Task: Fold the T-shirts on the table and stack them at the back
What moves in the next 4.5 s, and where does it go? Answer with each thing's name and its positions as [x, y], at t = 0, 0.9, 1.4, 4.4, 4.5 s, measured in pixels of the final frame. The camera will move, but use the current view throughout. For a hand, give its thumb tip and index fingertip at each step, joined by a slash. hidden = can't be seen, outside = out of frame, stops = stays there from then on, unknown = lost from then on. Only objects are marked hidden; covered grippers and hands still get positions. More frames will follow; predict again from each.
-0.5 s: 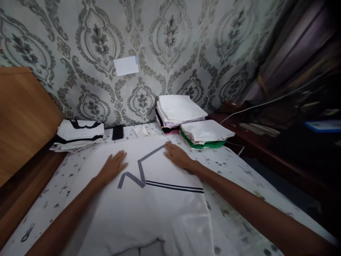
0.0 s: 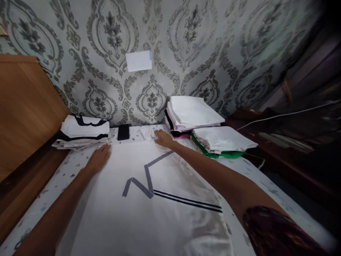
white T-shirt with dark stripes and zigzag print: [148, 203] [139, 217] [140, 215] [142, 211] [142, 212]
left hand: [110, 152]/[110, 146] [97, 169]/[99, 169] [97, 174]/[100, 174] [94, 166]/[91, 167] [97, 163]/[94, 163]
right hand: [157, 139]/[155, 135] [180, 189]/[175, 188] [183, 153]/[187, 164] [178, 153]/[174, 147] [179, 153]/[175, 147]

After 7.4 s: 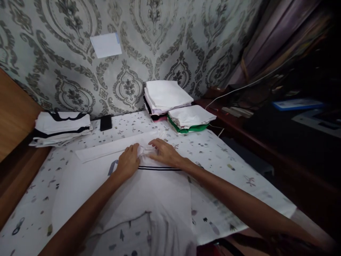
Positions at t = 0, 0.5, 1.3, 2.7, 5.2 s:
white T-shirt with dark stripes and zigzag print: [129, 183] [128, 184] [129, 191] [131, 183] [117, 169]
left hand: [137, 157]/[140, 146] [123, 156]/[129, 154] [149, 165]/[150, 161] [152, 153]/[152, 145] [70, 187]/[72, 188]
right hand: [148, 154]/[147, 146] [163, 152]/[155, 149] [162, 154]/[163, 155] [159, 128]/[159, 129] [162, 141]/[162, 144]

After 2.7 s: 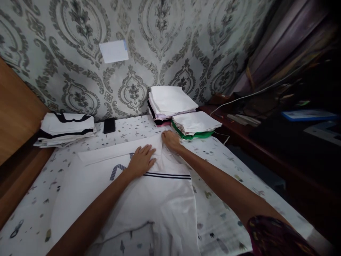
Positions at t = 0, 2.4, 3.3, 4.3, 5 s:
white T-shirt with dark stripes and zigzag print: [132, 190] [119, 175] [125, 181] [130, 175] [131, 177]
left hand: [155, 159]/[156, 151] [71, 192]/[72, 191] [147, 151]/[148, 148] [148, 142]/[146, 143] [175, 172]/[183, 175]
right hand: [163, 133]/[163, 135] [166, 147]/[166, 150] [186, 174]/[186, 178] [187, 174]/[187, 177] [191, 177]/[191, 178]

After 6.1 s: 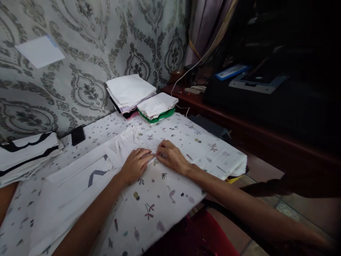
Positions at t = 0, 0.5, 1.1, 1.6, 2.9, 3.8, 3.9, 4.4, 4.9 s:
left hand: [148, 160]/[155, 156] [133, 156]/[140, 152] [101, 156]/[102, 155] [97, 160]/[100, 157] [132, 135]/[132, 134] [131, 137]/[133, 139] [131, 138]/[133, 139] [125, 140]/[131, 140] [132, 144]/[132, 144]
right hand: [157, 155]/[157, 157] [157, 155]/[157, 158] [120, 148]/[117, 145] [118, 153]/[117, 145] unknown

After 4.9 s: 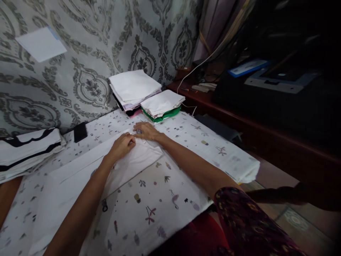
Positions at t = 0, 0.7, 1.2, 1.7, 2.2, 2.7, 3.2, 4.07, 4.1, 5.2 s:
white T-shirt with dark stripes and zigzag print: [95, 175] [104, 174] [96, 174] [107, 170] [105, 170] [97, 176] [92, 178] [97, 177] [96, 177] [101, 174]
left hand: [134, 143]/[134, 144] [127, 144]/[130, 145] [128, 143]/[130, 142] [107, 149]/[109, 148] [70, 172]/[73, 167] [41, 205]/[49, 192] [36, 221]/[49, 207] [47, 227]/[52, 209] [47, 226]/[51, 209] [50, 190]/[58, 186]
right hand: [134, 135]/[133, 131] [132, 140]/[133, 131] [133, 139]/[133, 131] [128, 134]/[132, 136] [121, 143]/[121, 145] [66, 208]/[68, 206] [57, 205]/[56, 207] [59, 204]/[60, 210] [59, 204]/[60, 209] [53, 210]/[54, 211]

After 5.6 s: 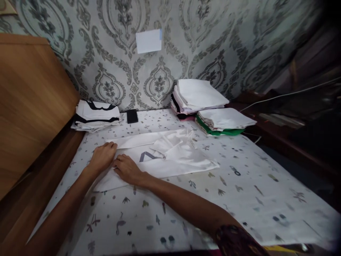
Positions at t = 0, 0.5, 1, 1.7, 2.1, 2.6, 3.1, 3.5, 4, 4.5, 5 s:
white T-shirt with dark stripes and zigzag print: [152, 156] [155, 156] [156, 156] [154, 158] [151, 158] [153, 158] [154, 157] [153, 157] [153, 156] [158, 152] [171, 155]
left hand: [112, 150]/[115, 151] [112, 151]/[114, 153] [112, 151]/[113, 154] [113, 152]/[113, 149] [113, 167]/[110, 169] [109, 171]/[110, 170] [94, 186]/[99, 188] [95, 172]/[97, 171] [108, 142]/[106, 141] [119, 128]/[120, 124] [159, 131]/[155, 133]
right hand: [113, 168]/[113, 167] [129, 153]/[126, 151] [144, 145]/[141, 146] [140, 146]/[140, 144] [135, 162]/[135, 164] [133, 164]/[129, 161] [144, 165]/[139, 163] [132, 175]/[128, 172] [108, 185]/[103, 182] [131, 168]/[131, 167] [171, 167]/[168, 159]

